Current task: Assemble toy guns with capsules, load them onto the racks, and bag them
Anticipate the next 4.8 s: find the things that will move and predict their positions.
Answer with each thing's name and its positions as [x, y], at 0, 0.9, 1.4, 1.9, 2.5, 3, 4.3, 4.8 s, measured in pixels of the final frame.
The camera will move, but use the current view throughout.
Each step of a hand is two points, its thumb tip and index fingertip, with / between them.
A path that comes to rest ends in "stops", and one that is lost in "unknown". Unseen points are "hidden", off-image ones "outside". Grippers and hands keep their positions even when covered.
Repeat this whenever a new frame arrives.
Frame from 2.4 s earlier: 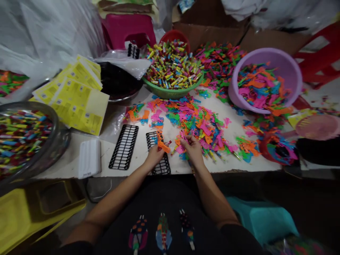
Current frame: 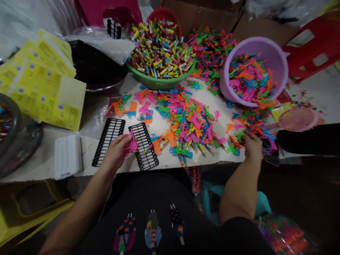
pink toy gun: [132, 144] [148, 154] [149, 153] [150, 154] [149, 154] [145, 159] [147, 160] [145, 148]
green toy gun: hidden [160, 149] [161, 152] [164, 152] [162, 153] [161, 150] [156, 149] [177, 136]
left hand: [134, 137]/[134, 138] [153, 147]/[156, 148] [155, 151]/[159, 151] [155, 152]/[159, 153] [154, 151]/[158, 153] [156, 145]/[157, 149] [156, 153]/[154, 149] [147, 142]/[150, 142]

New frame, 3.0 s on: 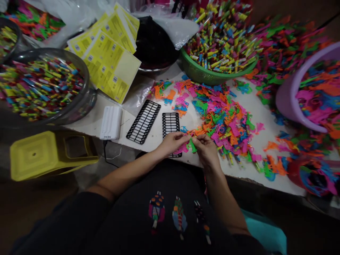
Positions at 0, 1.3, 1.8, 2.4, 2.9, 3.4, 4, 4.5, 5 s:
pink toy gun: [182, 148] [180, 149] [178, 137] hidden hidden hidden hidden hidden hidden
green toy gun: [193, 145] [189, 142] [214, 137] [224, 134] [216, 136] [199, 130] [192, 133] [158, 104] hidden
orange and blue toy gun pair: hidden hidden hidden [189, 124] [195, 121] [194, 120] [194, 120] [193, 118] [206, 123]
left hand: [192, 138]/[191, 143] [189, 146]/[186, 141] [181, 133]/[182, 133] [185, 128]/[183, 127] [192, 135]/[191, 133] [191, 144]/[193, 137] [189, 145]/[193, 145] [166, 122]/[164, 118] [172, 113]/[174, 109]
right hand: [194, 140]/[199, 140] [196, 136]/[195, 138] [205, 141]/[204, 143] [214, 138]/[215, 141] [211, 142]/[213, 135] [201, 135]/[207, 124] [192, 140]/[201, 125] [185, 121]/[191, 124] [198, 122]/[197, 124]

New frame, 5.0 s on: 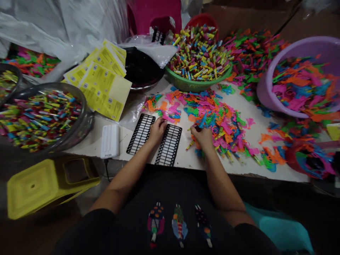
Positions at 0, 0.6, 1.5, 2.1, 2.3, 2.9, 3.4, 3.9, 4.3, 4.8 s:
black plastic rack: [169, 145] [174, 147] [174, 145] [174, 145] [174, 145] [173, 147] [175, 146] stops
orange and blue toy gun pair: [198, 126] [187, 124] hidden hidden hidden hidden hidden hidden hidden hidden
orange toy gun with capsule: hidden hidden hidden [250, 111] [252, 128] [184, 127] [183, 125] [179, 124] stops
orange toy gun with capsule: hidden hidden [197, 140] [199, 130] [192, 137] [164, 125] [165, 125] [169, 124] stops
left hand: [166, 123]/[167, 119] [167, 128]/[168, 127] [190, 146]/[186, 144] [191, 136]/[191, 132] [187, 140]/[188, 137] [166, 131]/[164, 128] [166, 130]/[164, 128] [167, 129]/[165, 131] [168, 133]/[165, 133] [204, 152]/[199, 152]
right hand: [191, 127]/[190, 129] [182, 129]/[182, 127] [226, 124]/[223, 121] [233, 118]/[232, 118] [224, 128]/[220, 126] [182, 131]/[181, 130] [181, 129]/[180, 131] [178, 128]/[180, 129] [187, 129]/[185, 128] [204, 142]/[207, 145]

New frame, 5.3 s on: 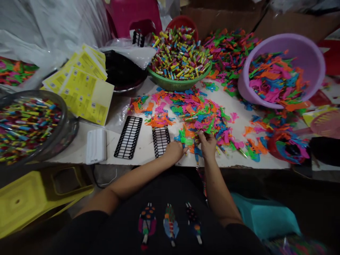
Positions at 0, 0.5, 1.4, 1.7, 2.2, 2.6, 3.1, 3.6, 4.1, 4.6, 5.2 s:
green toy gun with capsule: [184, 140] [156, 137] [149, 134] [140, 138] [148, 138] [153, 132] [155, 129] [156, 128] [157, 128] hidden hidden
pink toy gun with capsule: [204, 133] [176, 133] [171, 128] [169, 128] [168, 130] [167, 130] [168, 130] [169, 130] hidden hidden hidden
orange toy gun with capsule: hidden hidden hidden hidden hidden hidden hidden hidden [192, 132] [201, 125] [154, 136]
pink and orange toy gun pair: hidden hidden hidden hidden hidden hidden hidden hidden [205, 131] [212, 124] [169, 137]
left hand: [188, 147]/[179, 147] [162, 142]/[161, 139] [145, 137]/[145, 136] [146, 137]/[146, 134] [146, 143]/[147, 140] [154, 135]/[151, 133] [157, 132]/[154, 132] [157, 133]/[154, 133] [191, 136]/[194, 130] [195, 134]/[196, 132] [153, 138]/[152, 135]
right hand: [200, 132]/[199, 134] [178, 136]/[176, 136] [167, 130]/[167, 129] [168, 130]/[167, 131] [168, 132]/[169, 135] [167, 133]/[169, 137] [168, 133]/[169, 136] [172, 134]/[172, 136] [200, 137]/[205, 136] [207, 130]/[208, 129] [170, 138]/[170, 135]

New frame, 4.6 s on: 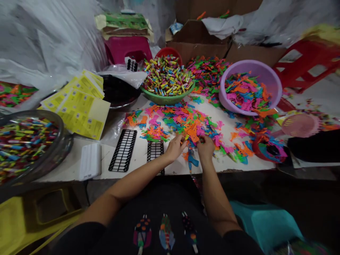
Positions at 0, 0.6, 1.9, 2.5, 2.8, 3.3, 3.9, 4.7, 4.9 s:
orange toy gun with capsule: [190, 133] [148, 147] [150, 141] [149, 142] [150, 142] [150, 142] [150, 141] hidden hidden
pink and orange toy gun pair: [200, 132] [162, 146] [161, 140] [162, 140] [163, 140] [160, 141] [161, 140] hidden hidden
orange and blue toy gun pair: [190, 159] [190, 159] [190, 159] [190, 159] [190, 159] [190, 159] [188, 160] [166, 159] [141, 154]
green toy gun with capsule: hidden hidden hidden hidden hidden hidden hidden [208, 134] [199, 136]
left hand: [186, 142]/[186, 140] [147, 149]/[146, 146] [150, 146]/[148, 146] [150, 145]/[147, 147] [150, 146]/[149, 146] [151, 146]/[150, 146] [178, 170]/[179, 169] [165, 160]/[166, 158] [144, 153]/[143, 151]
right hand: [197, 137]/[197, 137] [164, 147]/[163, 145] [163, 144]/[163, 145] [163, 144]/[163, 144] [162, 143]/[162, 143] [162, 145]/[162, 145] [185, 161]/[189, 165] [213, 137]/[207, 142] [198, 138]/[198, 136]

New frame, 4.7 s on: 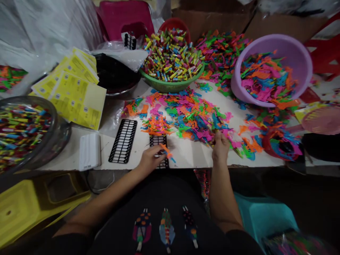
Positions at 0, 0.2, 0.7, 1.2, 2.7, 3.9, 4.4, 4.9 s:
orange and blue toy gun pair: [167, 153] [142, 146] [150, 140] [152, 140] [155, 136] hidden hidden hidden
green toy gun with capsule: [217, 128] [206, 131] [175, 140] [167, 139] [169, 135] hidden hidden hidden
pink and blue toy gun pair: hidden hidden hidden hidden [197, 133] [162, 138] [159, 135] [159, 135]
blue and green toy gun pair: hidden hidden hidden hidden hidden hidden [191, 143] [152, 145]
left hand: [166, 154]/[167, 151] [144, 146]/[143, 143] [149, 142]/[148, 140] [149, 141]/[147, 142] [151, 132]/[150, 125] [160, 141]/[160, 136] [172, 153]/[175, 145] [150, 150]/[150, 147]
right hand: [221, 132]/[214, 136] [205, 132]/[204, 130] [169, 141]/[169, 139] [163, 138]/[164, 139] [189, 136]/[189, 136] [170, 139]/[170, 137] [198, 144]/[196, 144] [202, 128]/[208, 128]

